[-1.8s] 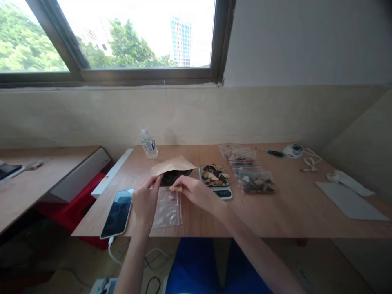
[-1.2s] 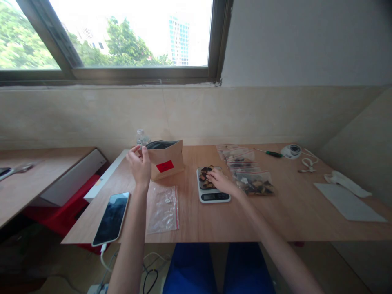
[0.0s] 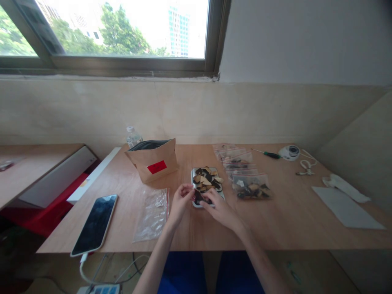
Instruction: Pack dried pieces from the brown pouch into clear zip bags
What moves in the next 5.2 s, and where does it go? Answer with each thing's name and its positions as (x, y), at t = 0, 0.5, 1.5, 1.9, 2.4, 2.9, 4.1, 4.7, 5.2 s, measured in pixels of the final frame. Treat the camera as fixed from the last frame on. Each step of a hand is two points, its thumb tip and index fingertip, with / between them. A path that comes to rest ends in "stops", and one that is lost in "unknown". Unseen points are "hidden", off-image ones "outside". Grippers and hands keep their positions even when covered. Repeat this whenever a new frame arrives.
clear zip bag: (152, 215) (152, 215) (152, 215) (152, 215) (152, 215) (152, 215) (154, 212) (173, 193) (178, 203)
small dark dried piece: (201, 197) (204, 190) (234, 208) (232, 206) (161, 141) hidden hidden hidden hidden
left hand: (195, 189)/(192, 188) (191, 183)/(188, 181) (193, 187)/(192, 188) (191, 187)/(188, 188) (159, 181)/(160, 177) (160, 210)/(165, 209) (167, 209)/(167, 211) (184, 214)/(184, 210) (163, 209)/(159, 212)
right hand: (203, 200)/(201, 199) (205, 191)/(205, 189) (234, 211)/(234, 209) (232, 208)/(231, 206) (165, 143)/(164, 143) (150, 146)/(153, 149) (177, 217)/(172, 216) (187, 208)/(183, 205) (202, 201)/(199, 205)

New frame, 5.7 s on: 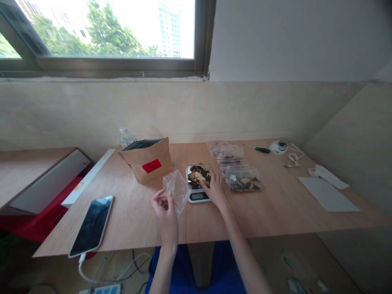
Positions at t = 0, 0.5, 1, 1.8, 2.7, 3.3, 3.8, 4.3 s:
clear zip bag: (176, 190) (178, 190) (184, 194) (180, 192) (183, 193) (182, 195) (185, 201) hidden
bunch of dried pieces: (200, 176) (200, 175) (198, 176) (196, 174) (196, 179) (189, 190) (186, 199) hidden
left hand: (171, 193)/(165, 191) (176, 191)/(171, 186) (180, 194)/(180, 187) (169, 192)/(171, 186) (177, 191)/(178, 185) (179, 195)/(178, 186) (177, 196)/(178, 188) unknown
right hand: (202, 180)/(209, 170) (210, 179)/(211, 177) (197, 177)/(195, 178) (191, 187)/(189, 176) (200, 169)/(195, 174) (186, 193)/(183, 185) (190, 196)/(187, 195) (199, 170)/(200, 163)

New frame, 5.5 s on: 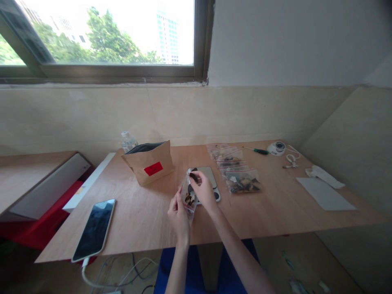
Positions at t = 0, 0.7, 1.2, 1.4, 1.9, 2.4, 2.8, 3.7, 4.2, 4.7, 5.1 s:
clear zip bag: (189, 200) (181, 199) (185, 199) (186, 200) (186, 194) (198, 200) (203, 206) stops
bunch of dried pieces: (190, 197) (182, 199) (186, 199) (187, 199) (187, 194) (197, 203) (202, 209) (204, 209) stops
left hand: (180, 194)/(181, 188) (170, 196)/(172, 190) (173, 195)/(176, 189) (175, 195)/(177, 189) (175, 197)/(175, 190) (181, 201)/(172, 188) (186, 199)/(189, 197) (186, 196)/(186, 196) (187, 197)/(187, 197) stops
right hand: (191, 178)/(189, 175) (194, 175)/(191, 172) (197, 174)/(193, 173) (188, 182)/(182, 180) (188, 206)/(199, 182) (216, 193)/(208, 188) (220, 193)/(214, 190) (223, 192)/(219, 191) stops

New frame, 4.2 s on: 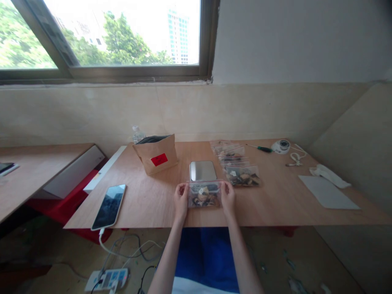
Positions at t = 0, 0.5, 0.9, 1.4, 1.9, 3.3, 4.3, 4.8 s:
left hand: (188, 185)/(188, 186) (190, 186)/(190, 186) (190, 186)/(190, 186) (193, 187)/(194, 187) (192, 187)/(193, 187) (196, 190)/(197, 189) (196, 191)/(196, 191) (197, 193)/(197, 192)
right hand: (223, 183)/(220, 183) (220, 183)/(218, 183) (220, 183)/(219, 183) (218, 184)/(216, 183) (218, 184)/(217, 184) (213, 188)/(212, 188) (213, 189)/(213, 190) (208, 192)/(207, 192)

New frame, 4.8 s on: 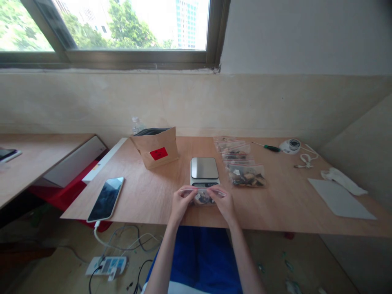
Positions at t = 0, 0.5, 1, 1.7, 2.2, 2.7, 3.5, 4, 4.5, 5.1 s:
clear zip bag: (203, 197) (202, 196) (201, 195) (202, 198) (202, 195) (243, 190) (239, 184) stops
bunch of dried pieces: (203, 198) (202, 199) (201, 198) (202, 201) (203, 198) (243, 193) (238, 186) stops
left hand: (197, 191)/(197, 190) (198, 191)/(199, 190) (199, 191)/(200, 191) (194, 190)/(198, 193) (183, 183)/(197, 185) (133, 185)/(115, 183) (120, 194)/(99, 194) (102, 196)/(103, 192) (99, 187)/(104, 189) (103, 192)/(105, 190)
right hand: (209, 190)/(208, 190) (207, 191)/(206, 190) (204, 190)/(204, 190) (209, 188)/(206, 192) (222, 183)/(211, 189) (261, 173)/(256, 176) (243, 177)/(244, 170) (245, 180)/(241, 171) stops

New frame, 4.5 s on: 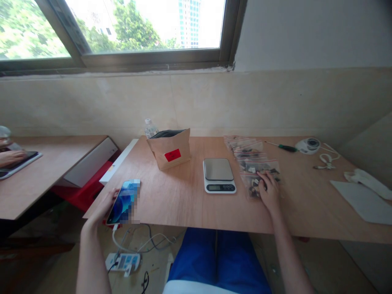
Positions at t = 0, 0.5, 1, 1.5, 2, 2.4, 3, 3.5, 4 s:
clear zip bag: (257, 186) (257, 186) (257, 186) (257, 186) (257, 186) (257, 186) (257, 186) (261, 195) (259, 194)
bunch of dried pieces: (255, 189) (255, 189) (255, 189) (255, 189) (255, 189) (255, 189) (255, 189) (260, 199) (259, 197)
left hand: (117, 187)/(122, 190) (122, 192)/(122, 190) (123, 193)/(121, 191) (126, 192)/(122, 191) (124, 195)/(121, 191) (125, 204)/(122, 191) (121, 192)/(121, 190) (149, 194)/(153, 191) (117, 195)/(115, 192)
right hand: (262, 181)/(258, 173) (262, 182)/(258, 174) (262, 181)/(258, 174) (262, 181)/(258, 174) (262, 181)/(258, 174) (262, 182)/(258, 174) (262, 182)/(257, 173) (259, 187)/(255, 185) (261, 189)/(257, 180)

